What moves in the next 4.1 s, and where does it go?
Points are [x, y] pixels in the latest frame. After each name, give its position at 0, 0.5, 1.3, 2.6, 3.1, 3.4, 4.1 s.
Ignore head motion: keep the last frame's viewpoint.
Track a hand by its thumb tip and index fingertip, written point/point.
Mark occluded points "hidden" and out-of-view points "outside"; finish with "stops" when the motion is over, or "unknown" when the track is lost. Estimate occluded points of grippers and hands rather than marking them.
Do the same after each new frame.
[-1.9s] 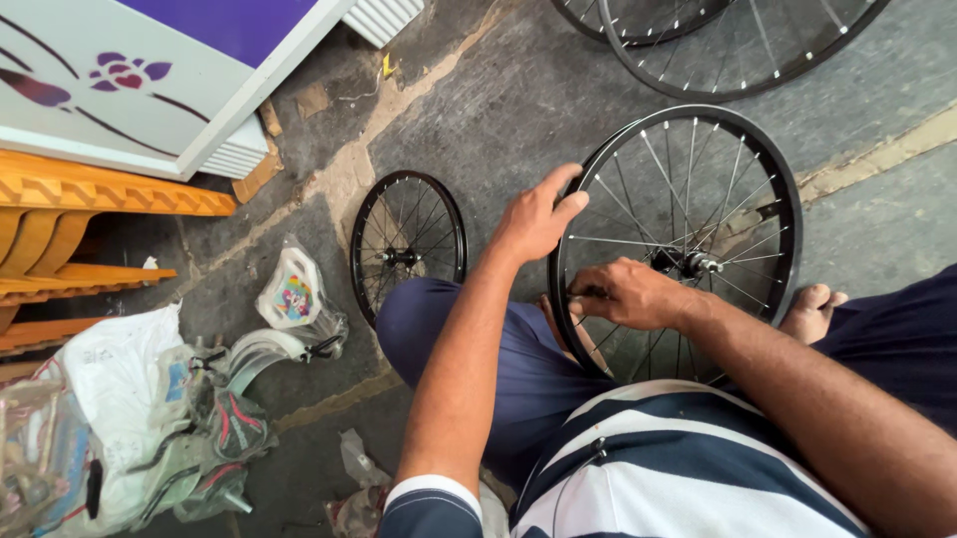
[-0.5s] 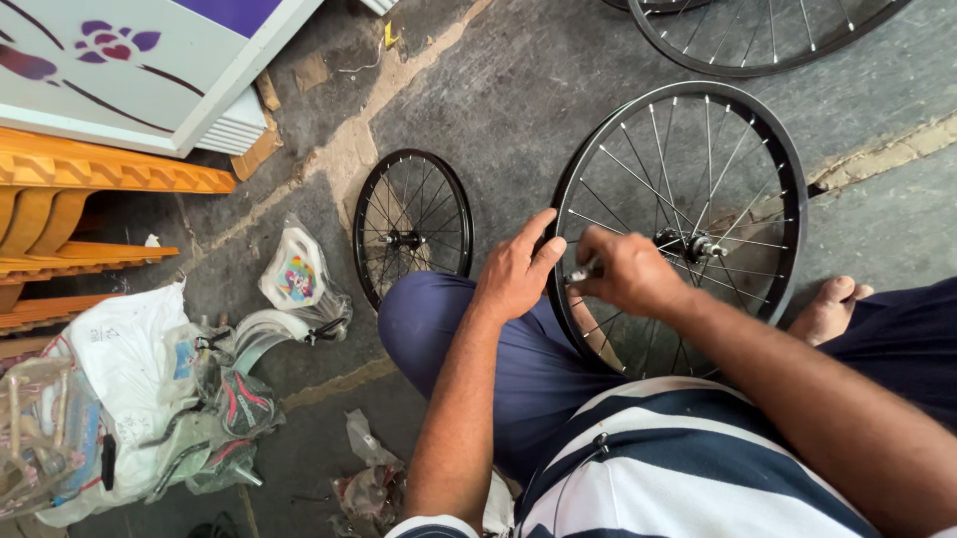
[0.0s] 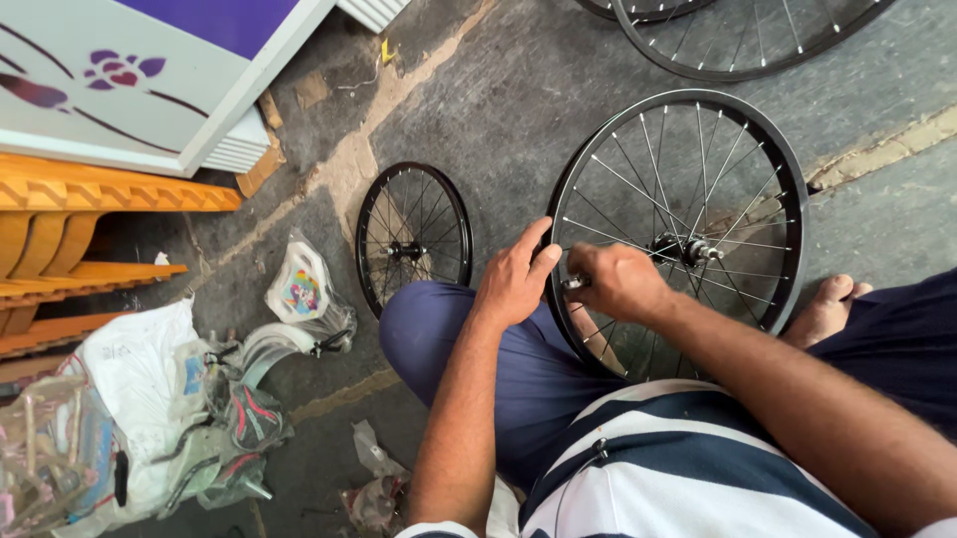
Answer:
round metal spoke wrench: [574, 282] [576, 276] [577, 282] [574, 276] [589, 229] [596, 221] [636, 186]
right hand: [570, 298]/[576, 270] [574, 293]/[581, 261] [573, 298]/[582, 278] [571, 269]/[573, 266] [591, 227]/[596, 225] [600, 215]/[603, 215] [648, 172]/[641, 180]

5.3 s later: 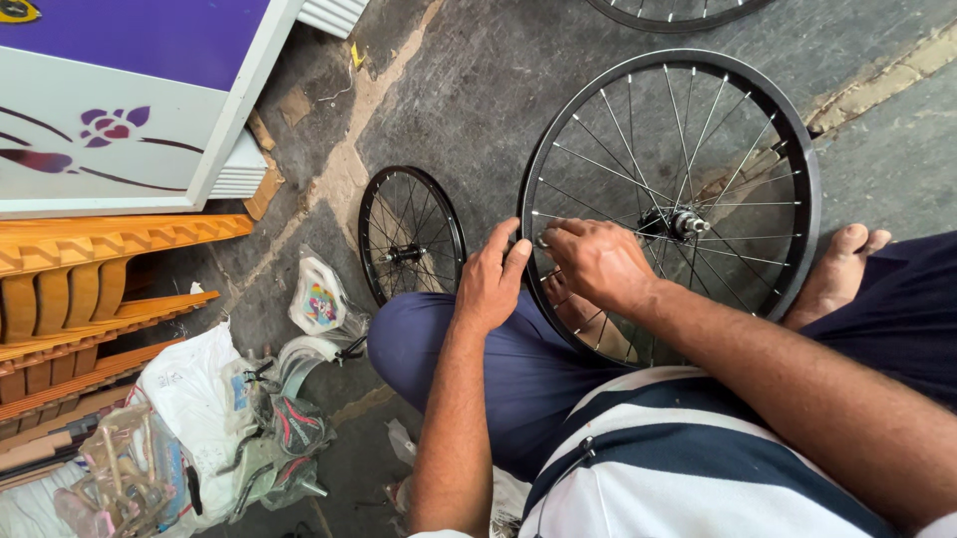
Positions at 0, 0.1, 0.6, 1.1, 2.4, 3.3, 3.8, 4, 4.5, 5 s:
black spoked bicycle wheel: [668, 218] [670, 219] [638, 212] [621, 208] [621, 208] [620, 220] stops
round metal spoke wrench: [544, 241] [544, 243] hidden hidden [508, 232] [514, 231] hidden hidden hidden hidden
left hand: [525, 241]/[517, 219] [526, 241]/[517, 218] [521, 229]/[508, 199] [506, 205]/[476, 181] [498, 208]/[479, 189] [497, 227]/[501, 207] [512, 237]/[512, 213] [514, 240]/[516, 218] [517, 240]/[522, 236] [516, 243]/[517, 228]
right hand: [553, 258]/[547, 236] [556, 263]/[543, 229] [535, 247]/[523, 209] [525, 228]/[517, 201] [583, 165]/[584, 146] [525, 266]/[522, 244] [522, 255]/[525, 230] stops

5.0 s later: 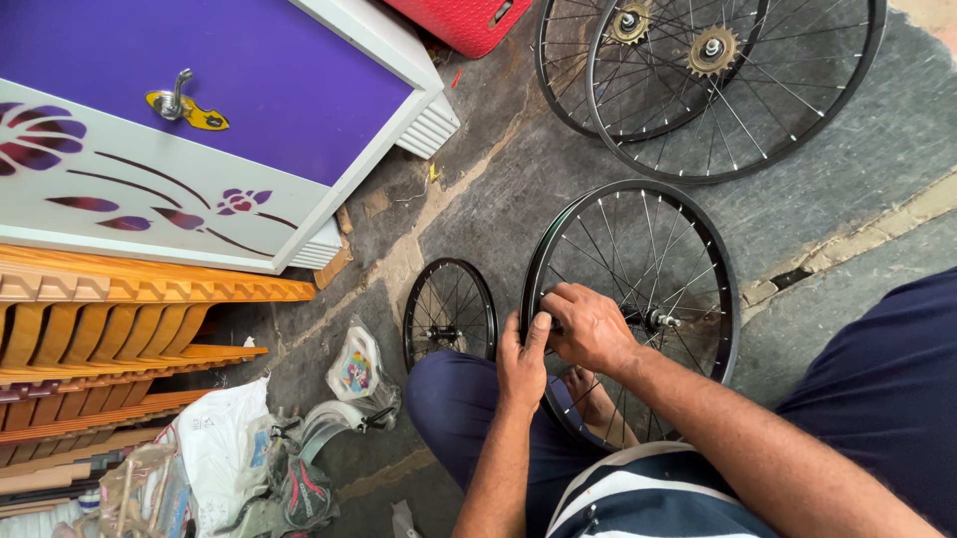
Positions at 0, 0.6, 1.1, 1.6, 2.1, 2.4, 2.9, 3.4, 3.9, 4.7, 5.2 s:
black spoked bicycle wheel: [637, 315] [635, 315] [632, 317] [629, 314] [622, 297] [664, 284] [670, 261] [623, 276] [617, 277] [603, 286] [623, 289]
round metal spoke wrench: hidden [545, 322] [557, 319] [569, 299] [607, 228] [802, 176] [891, 198] [894, 182] [883, 176] [881, 170] [887, 158]
left hand: [542, 317]/[544, 308] [522, 313]/[539, 316] [512, 314]/[537, 320] [519, 316]/[540, 311] [534, 273]/[554, 270] [626, 203]/[639, 211] [648, 153]/[657, 161] [558, 230]/[576, 236] [535, 259]/[554, 262] [509, 260]/[529, 263] [503, 257]/[511, 261]
right hand: [549, 330]/[551, 312] [546, 335]/[551, 316] [557, 331]/[560, 317] [565, 304]/[557, 285] [610, 227]/[623, 217] [848, 180]/[805, 192] [955, 189]/[898, 211] [947, 197]/[898, 216] [908, 212]/[883, 193] [934, 170]/[883, 187] [886, 177]/[864, 169]

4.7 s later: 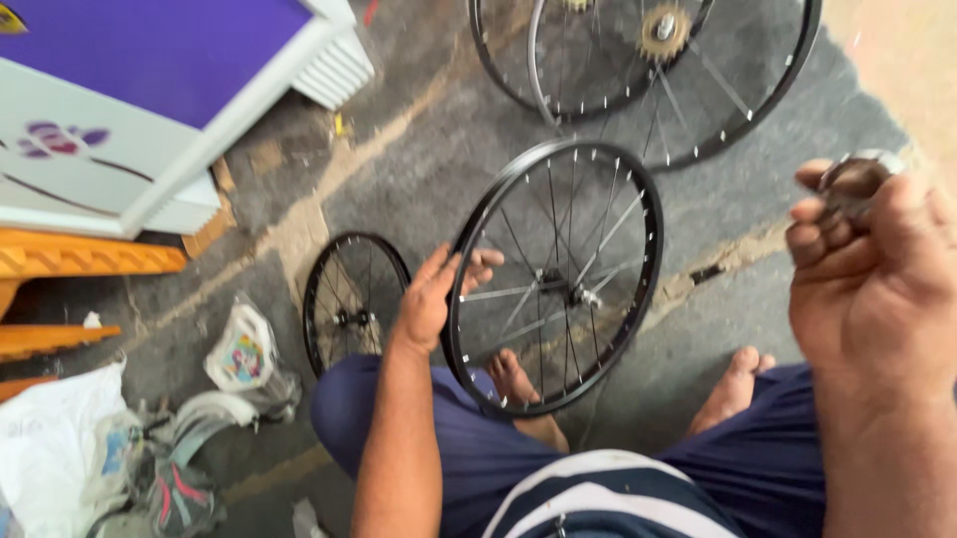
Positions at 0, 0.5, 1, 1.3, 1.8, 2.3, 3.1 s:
black spoked bicycle wheel: [558, 284] [572, 284] [578, 283] [579, 276] [584, 269] [588, 274] [569, 285]
round metal spoke wrench: [858, 182] [862, 169] hidden hidden hidden hidden [920, 182]
left hand: [456, 253]/[478, 257] [446, 246]/[455, 250] [449, 260]/[463, 258] [451, 259]/[464, 258] [457, 254]/[471, 254] [462, 251]/[481, 253] [494, 304]/[489, 265]
right hand: [912, 186]/[859, 200] [860, 189]/[837, 179] [780, 232]/[762, 216] [765, 242]/[745, 228] [770, 242]/[751, 231] unknown

